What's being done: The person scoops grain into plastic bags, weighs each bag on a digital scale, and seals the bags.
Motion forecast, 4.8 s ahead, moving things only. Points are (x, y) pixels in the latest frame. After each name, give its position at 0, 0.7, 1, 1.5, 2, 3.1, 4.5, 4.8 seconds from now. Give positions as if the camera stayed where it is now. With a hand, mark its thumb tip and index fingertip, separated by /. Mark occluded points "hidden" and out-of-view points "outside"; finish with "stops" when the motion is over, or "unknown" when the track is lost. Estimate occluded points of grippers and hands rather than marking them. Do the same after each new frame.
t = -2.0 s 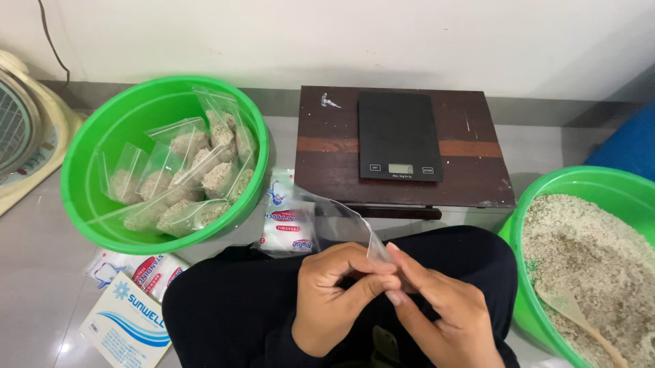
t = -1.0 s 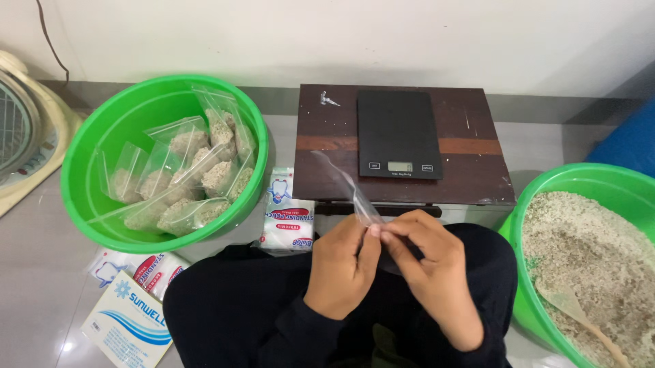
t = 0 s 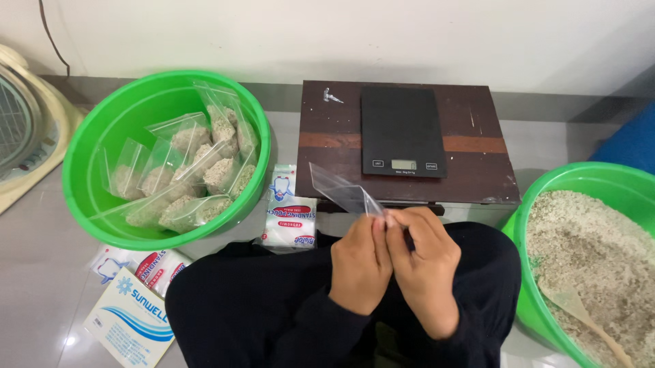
clear zip plastic bag: (350, 196) (370, 205) (349, 224) (328, 251) (319, 251) (380, 250) (402, 225) (471, 202)
left hand: (382, 224)/(382, 233) (394, 234)/(381, 233) (410, 281)/(368, 209) (411, 267)/(377, 202) (404, 265)/(399, 229) (397, 272)/(359, 221) (415, 246)/(392, 192) (485, 236)/(473, 175)
right hand: (394, 218)/(389, 214) (421, 214)/(403, 189) (398, 225)/(389, 204) (399, 235)/(406, 226) (401, 264)/(392, 268) (398, 270)/(389, 281) (407, 242)/(418, 217) (491, 217)/(502, 200)

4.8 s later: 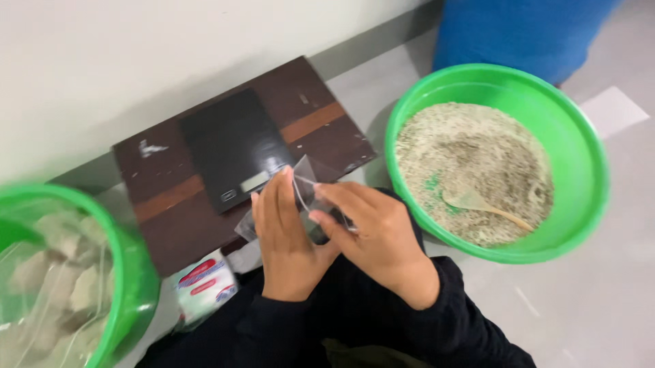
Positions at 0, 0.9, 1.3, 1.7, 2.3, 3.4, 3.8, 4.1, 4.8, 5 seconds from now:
clear zip plastic bag: (299, 204) (409, 164) (400, 156) (391, 162) (386, 169) (429, 167) (480, 160) (477, 153) (442, 148) (439, 147)
cream plastic scoop spoon: (486, 208) (477, 205) (554, 164) (463, 192) (457, 202) (558, 180) (533, 163) (550, 146) (498, 183) (467, 184)
left hand: (340, 220)/(290, 174) (434, 190)/(440, 118) (423, 188)/(431, 118) (420, 194)/(429, 125) (420, 201)/(433, 129) (459, 204)/(472, 136) (500, 190)/(504, 124) (489, 175)/(469, 119) (465, 169)/(434, 120) (466, 164)/(429, 116)
right hand: (317, 214)/(318, 191) (489, 202)/(489, 210) (556, 177)/(555, 180) (476, 196)/(472, 191) (469, 203)/(454, 198) (568, 198)/(553, 191) (532, 170)/(532, 179) (544, 164)/(540, 169) (496, 190)/(495, 185) (467, 192)/(464, 192)

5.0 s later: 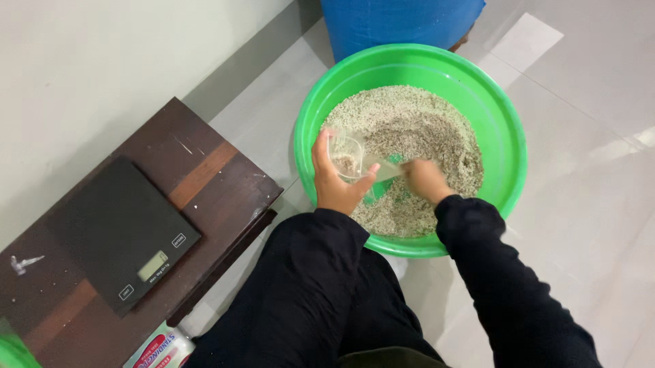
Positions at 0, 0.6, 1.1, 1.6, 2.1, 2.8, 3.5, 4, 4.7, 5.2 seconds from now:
clear zip plastic bag: (346, 158) (344, 153) (368, 158) (377, 169) (378, 165) (353, 150) (363, 156) (383, 160) (347, 152) (330, 149)
cream plastic scoop spoon: (401, 170) (415, 169) (474, 136) (441, 161) (425, 154) (386, 160) (459, 127) (409, 154) (415, 159) (382, 185)
left hand: (377, 169)/(326, 129) (372, 173)/(321, 121) (388, 179)/(360, 122) (397, 191)/(385, 133) (402, 184)/(360, 131) (383, 166)/(331, 122) (388, 175)/(347, 127) (402, 183)/(361, 130) (381, 168)/(326, 125) (364, 157)/(305, 120)
right hand: (404, 176)/(403, 176) (425, 173)/(418, 171) (510, 135)/(488, 144) (468, 169)/(461, 175) (441, 169)/(439, 169) (395, 161)/(393, 164) (477, 128)/(478, 145) (429, 158)/(431, 168) (425, 161)/(429, 162) (391, 183)/(390, 189)

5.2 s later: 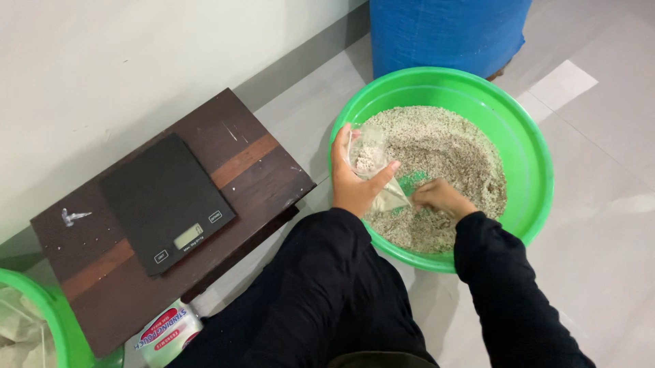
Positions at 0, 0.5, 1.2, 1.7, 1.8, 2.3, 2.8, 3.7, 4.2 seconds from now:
clear zip plastic bag: (367, 155) (361, 158) (353, 160) (378, 167) (385, 168) (394, 178) (397, 170) (376, 165) (385, 169)
cream plastic scoop spoon: (405, 200) (407, 198) (392, 193) (468, 150) (481, 144) (467, 170) (470, 155) (417, 226) (417, 226)
left hand: (398, 168)/(348, 126) (392, 169)/(345, 128) (385, 172)/(334, 128) (407, 181)/(367, 133) (414, 182)/(377, 136) (423, 194)/(396, 144) (418, 191)/(383, 146) (395, 178)/(361, 135) (392, 195)/(367, 116)
right hand: (414, 199)/(413, 205) (411, 195)/(416, 205) (399, 194)/(394, 191) (475, 153)/(477, 162) (488, 147)/(498, 163) (490, 171)/(506, 171) (489, 166)/(491, 176) (393, 214)/(406, 182) (371, 217)/(376, 176)

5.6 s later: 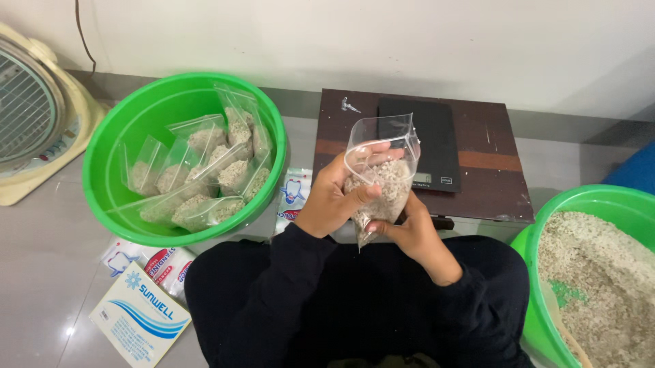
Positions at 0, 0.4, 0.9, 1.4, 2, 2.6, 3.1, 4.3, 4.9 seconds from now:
clear zip plastic bag: (381, 178) (383, 181) (406, 177) (420, 169) (409, 183) (406, 180) (418, 192) (371, 172) (340, 163)
left hand: (387, 190)/(389, 142) (385, 191)/(390, 141) (384, 187)/(383, 127) (352, 200)/(362, 207) (340, 197)/(344, 202) (349, 203)/(348, 200) (345, 203)/(343, 205) (388, 229)/(324, 174) (386, 223)/(321, 169)
right hand: (361, 230)/(381, 185) (374, 240)/(390, 188) (384, 222)/(396, 187) (384, 208)/(401, 179) (375, 215)/(387, 191) (377, 216)/(384, 193) (383, 223)/(391, 196) (397, 222)/(396, 178) (391, 226)/(386, 211)

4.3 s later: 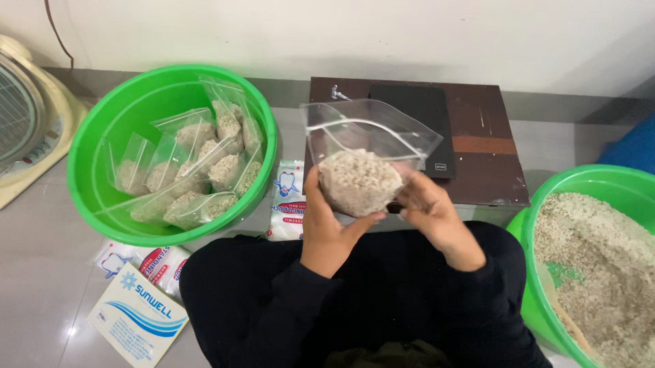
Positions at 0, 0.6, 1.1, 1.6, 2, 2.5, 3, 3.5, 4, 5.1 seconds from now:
clear zip plastic bag: (363, 162) (331, 153) (336, 153) (368, 160) (351, 154) (367, 159) (360, 152) (359, 150) (354, 149) (435, 160)
left hand: (382, 219)/(315, 165) (380, 212)/(312, 160) (383, 209)/(313, 160) (397, 236)/(323, 159) (402, 245)/(318, 162) (406, 222)/(351, 181) (393, 215)/(383, 208) (403, 214)/(399, 212) (399, 217)/(396, 213) (382, 199)/(358, 181)
right hand: (391, 210)/(389, 166) (386, 215)/(380, 200) (390, 215)/(390, 203) (392, 218)/(385, 218) (391, 223)/(393, 212) (400, 222)/(401, 209) (393, 218)/(395, 208) (403, 217)/(397, 208) (405, 219)/(397, 206) (412, 183)/(416, 160)

